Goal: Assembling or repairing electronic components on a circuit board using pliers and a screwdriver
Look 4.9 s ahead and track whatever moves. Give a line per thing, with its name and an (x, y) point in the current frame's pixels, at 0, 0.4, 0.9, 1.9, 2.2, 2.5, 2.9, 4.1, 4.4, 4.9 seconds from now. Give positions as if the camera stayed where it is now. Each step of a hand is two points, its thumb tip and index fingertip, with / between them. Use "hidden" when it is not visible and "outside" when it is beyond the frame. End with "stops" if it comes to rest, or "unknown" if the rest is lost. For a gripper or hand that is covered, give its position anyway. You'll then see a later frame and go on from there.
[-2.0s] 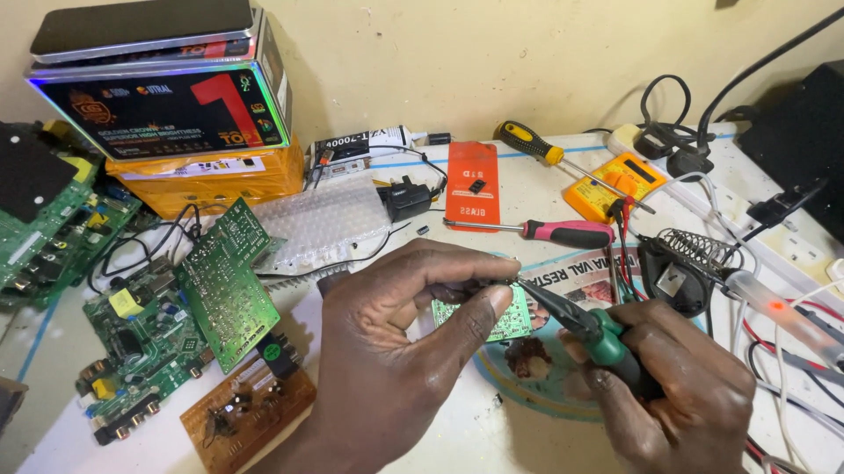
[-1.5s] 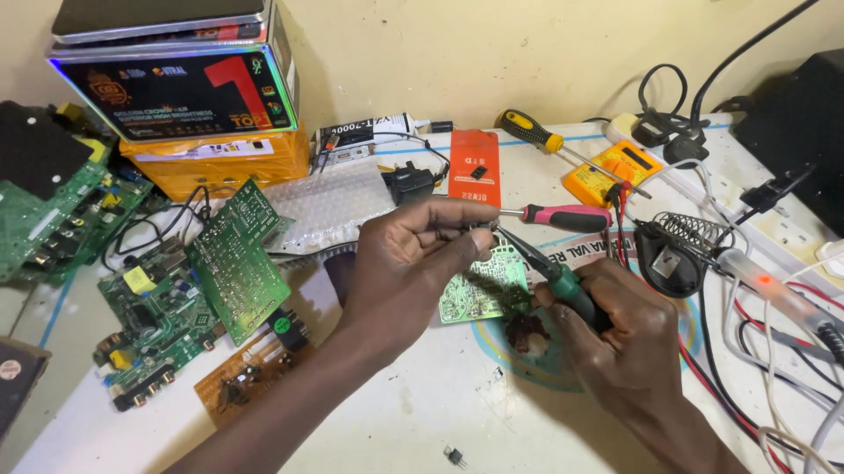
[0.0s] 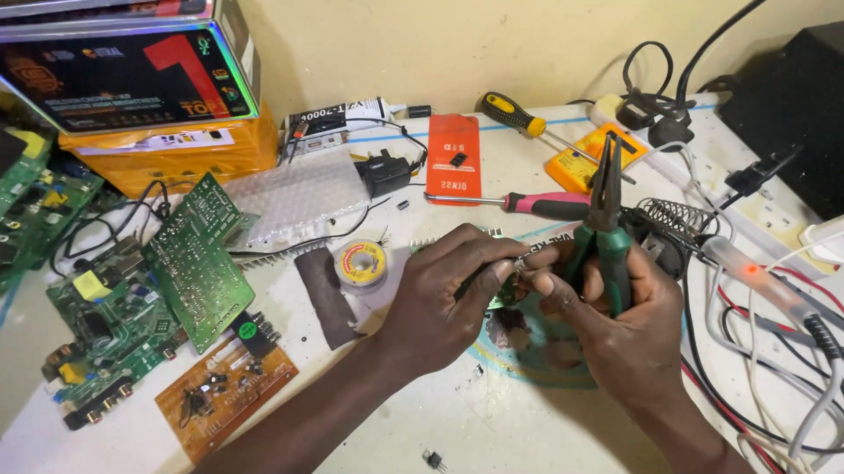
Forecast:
green-handled needle-nose pliers: (604, 237) (589, 237) (599, 241) (487, 364) (492, 369) stops
small black transistor: (520, 265) (520, 276) (526, 278) (464, 202) (470, 211) (470, 215) (477, 243) (475, 232) stops
soldering iron with clear handle: (752, 271) (752, 271) (752, 271) (752, 271) (752, 271) (752, 271) hidden (614, 347) (642, 346) (618, 347)
left hand: (505, 264)/(526, 248) (507, 270)/(534, 254) (515, 274)/(536, 260) (453, 212)/(458, 191) (475, 226)/(469, 204) (470, 225)/(468, 212) (474, 253)/(482, 237) (466, 239)/(474, 227) stops
right hand: (541, 276)/(561, 253) (537, 279)/(582, 295) (541, 282)/(590, 298) (487, 378)/(526, 373) (569, 266)/(586, 312) (710, 305)/(710, 319) unknown

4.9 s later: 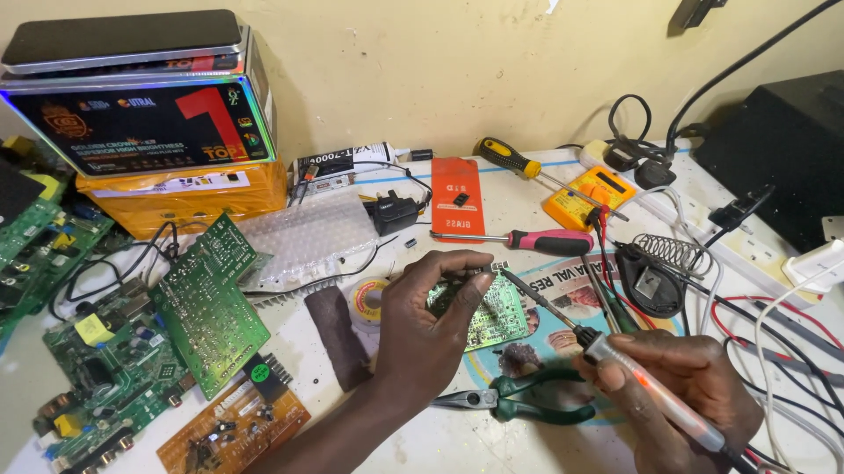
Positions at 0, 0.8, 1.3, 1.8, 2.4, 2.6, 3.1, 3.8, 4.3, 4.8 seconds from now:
small black transistor: (492, 269) (493, 272) (494, 274) (491, 272) (490, 273) (492, 275) (493, 277) (567, 355) (603, 330) (619, 318)
soldering iron with clear handle: (638, 377) (650, 375) (647, 371) (653, 375) (685, 361) (839, 314) outside (752, 310) stops
circuit board with aluminium heatsink: (487, 311) (487, 311) (487, 311) (487, 311) (487, 311) (487, 311) (487, 311) (487, 311) (492, 310) (475, 277)
left hand: (483, 276)/(489, 264) (486, 279)/(493, 268) (487, 281)/(495, 270) (485, 280)/(493, 268) (483, 280)/(490, 267) (488, 282)/(493, 267) (489, 286)/(496, 267) (562, 362)/(563, 336) (511, 357)/(498, 254) (439, 246)/(473, 227)
right hand: (605, 360)/(624, 345) (620, 363)/(636, 343) (615, 365)/(634, 339) (622, 364)/(637, 340) (648, 335)/(672, 324) (813, 286)/(806, 290) (807, 273)/(813, 285) (558, 387)/(555, 338) (599, 350)/(592, 307) (625, 327)/(619, 305)

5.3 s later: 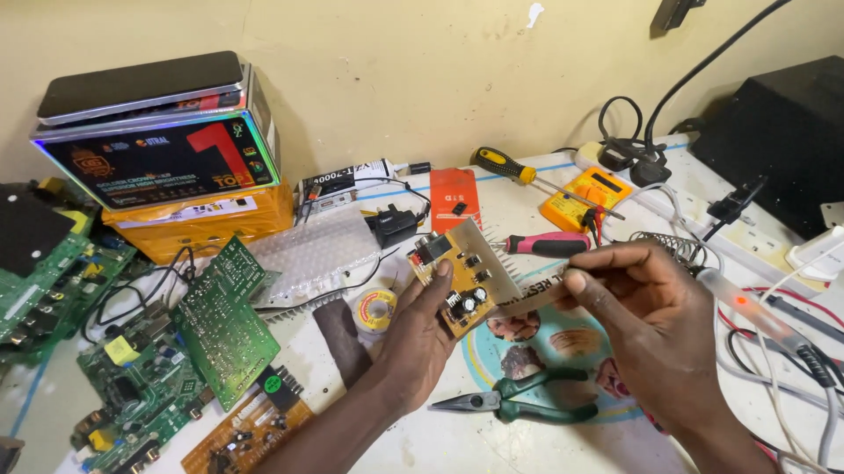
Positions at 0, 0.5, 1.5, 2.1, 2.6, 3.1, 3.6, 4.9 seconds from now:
small black transistor: (561, 274) (545, 286) (528, 289) (514, 291) stops
circuit board with aluminium heatsink: (463, 276) (472, 281) (504, 301) (504, 313) stops
left hand: (446, 269)/(436, 262) (450, 273)/(454, 261) (498, 310)/(502, 291) (506, 315)/(524, 280) (505, 316)/(522, 287) (504, 314)/(517, 286) (505, 316)/(519, 289) (505, 318)/(517, 293)
right hand: (571, 281)/(577, 263) (555, 300)/(557, 275) (539, 292)/(538, 275) (519, 294)/(520, 279) (521, 295)/(520, 280) stops

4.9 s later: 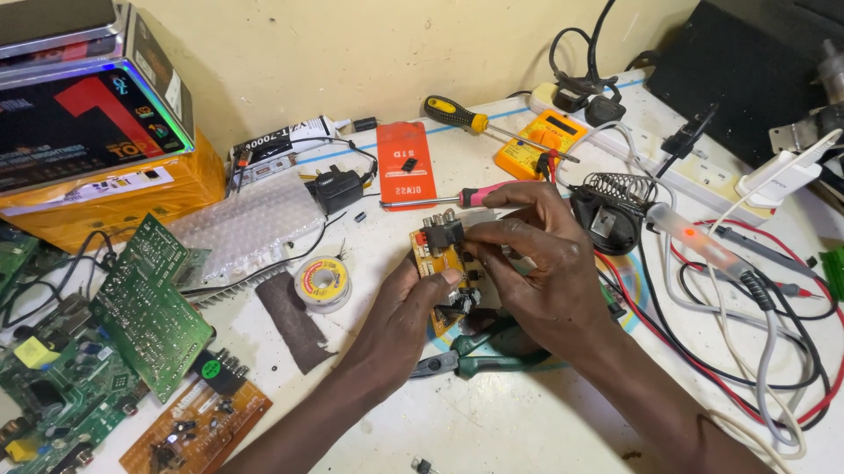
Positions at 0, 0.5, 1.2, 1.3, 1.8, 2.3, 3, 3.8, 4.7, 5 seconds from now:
small black transistor: (464, 246) (468, 248) hidden hidden hidden (459, 245) (456, 275) (439, 254) hidden hidden
circuit board with aluminium heatsink: (451, 267) (453, 269) (449, 268) (448, 267) (452, 269) (476, 270) (487, 295) (470, 270) (405, 262) (404, 264)
left hand: (450, 273)/(467, 246) (451, 275)/(468, 249) (451, 271)/(466, 246) (451, 271)/(467, 245) (454, 277)/(468, 246) (431, 244)/(446, 229) (448, 275)/(448, 265) (428, 254)/(426, 243) (371, 260)/(366, 248) (360, 268)/(358, 232)
right hand: (470, 243)/(466, 235) (476, 246)/(464, 231) (480, 239)/(469, 231) (481, 240)/(467, 228) (481, 255)/(461, 230) (492, 246)/(489, 217) (481, 257)/(468, 239) (532, 214)/(507, 201) (456, 300)/(456, 292) (475, 279)/(480, 275)

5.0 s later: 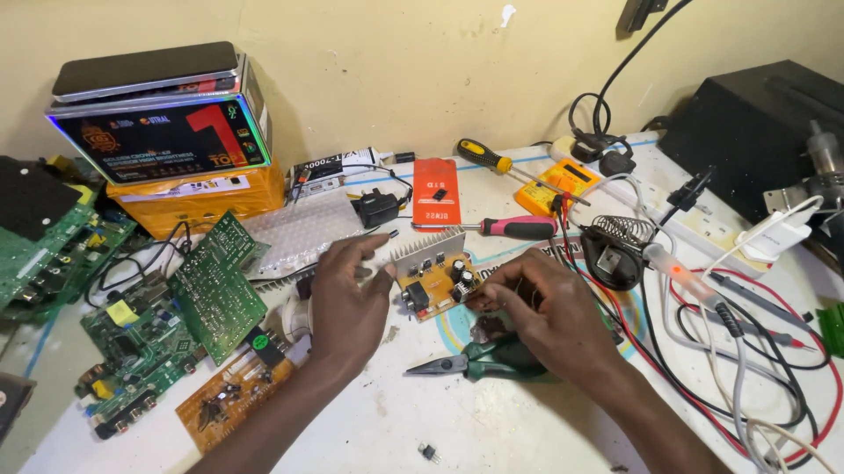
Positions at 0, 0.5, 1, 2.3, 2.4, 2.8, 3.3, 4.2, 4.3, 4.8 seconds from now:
pink and black screwdriver: (500, 226) (500, 226) (495, 228) (503, 315) (501, 315) (508, 309) (512, 335) (504, 340) stops
tiny screw: (471, 295) (472, 289) (394, 231) (405, 234) (406, 233) (422, 228) (430, 258) (425, 274) stops
left hand: (390, 272)/(391, 242) (468, 293)/(476, 293) (389, 238)/(395, 235) (395, 236)/(408, 234) (397, 237)/(410, 232) (409, 282)/(393, 213) (432, 303)/(408, 246) (441, 305)/(421, 276) stops
right hand: (485, 290)/(490, 287) (480, 292)/(481, 289) (518, 257)/(514, 211) (504, 326)/(510, 292) (502, 327)/(507, 292) (508, 324)/(513, 290) (511, 346)/(518, 313) (504, 352)/(505, 320) stops

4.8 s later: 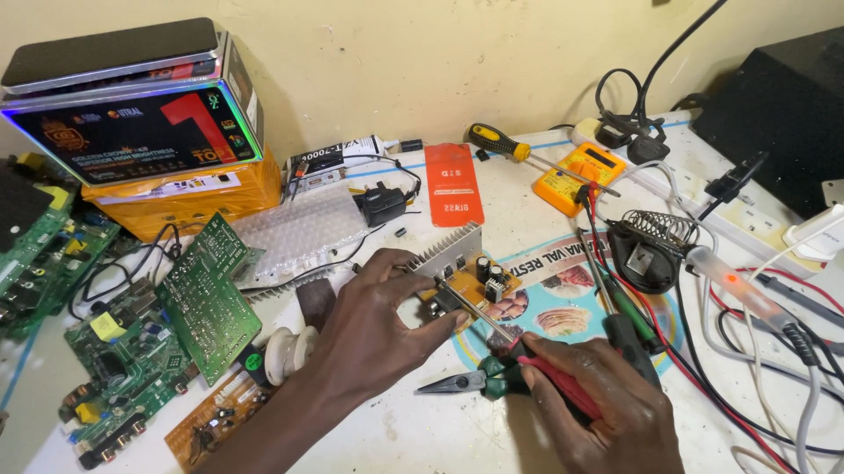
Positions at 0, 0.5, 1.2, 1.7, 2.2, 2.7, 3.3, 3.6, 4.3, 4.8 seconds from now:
circuit board with aluminium heatsink: (463, 271) (465, 272) (451, 262) (445, 249) (430, 235) (411, 230) (411, 225) (423, 229) (430, 232) (429, 235)
pink and black screwdriver: (527, 358) (525, 357) (534, 331) (532, 314) (510, 298) (505, 270) (505, 262) (518, 268) (521, 280) (520, 275)
tiny screw: (439, 280) (440, 281) (429, 272) (418, 262) (408, 253) (397, 247) (395, 245) (404, 248) stops
left hand: (461, 317)/(436, 279) (460, 317)/(436, 280) (461, 308)/(416, 244) (452, 300)/(396, 251) (442, 287)/(388, 227) (437, 273)/(371, 230) (435, 269)/(368, 229) (446, 276)/(379, 231) stops
right hand: (529, 370)/(529, 335) (529, 371)/(529, 333) (558, 356)/(552, 319) (563, 354)/(562, 297) (562, 312)/(541, 284) (545, 294)/(532, 247) (552, 277)/(528, 240) (558, 284)/(539, 253) (572, 273)/(540, 261) (566, 298)/(551, 258)

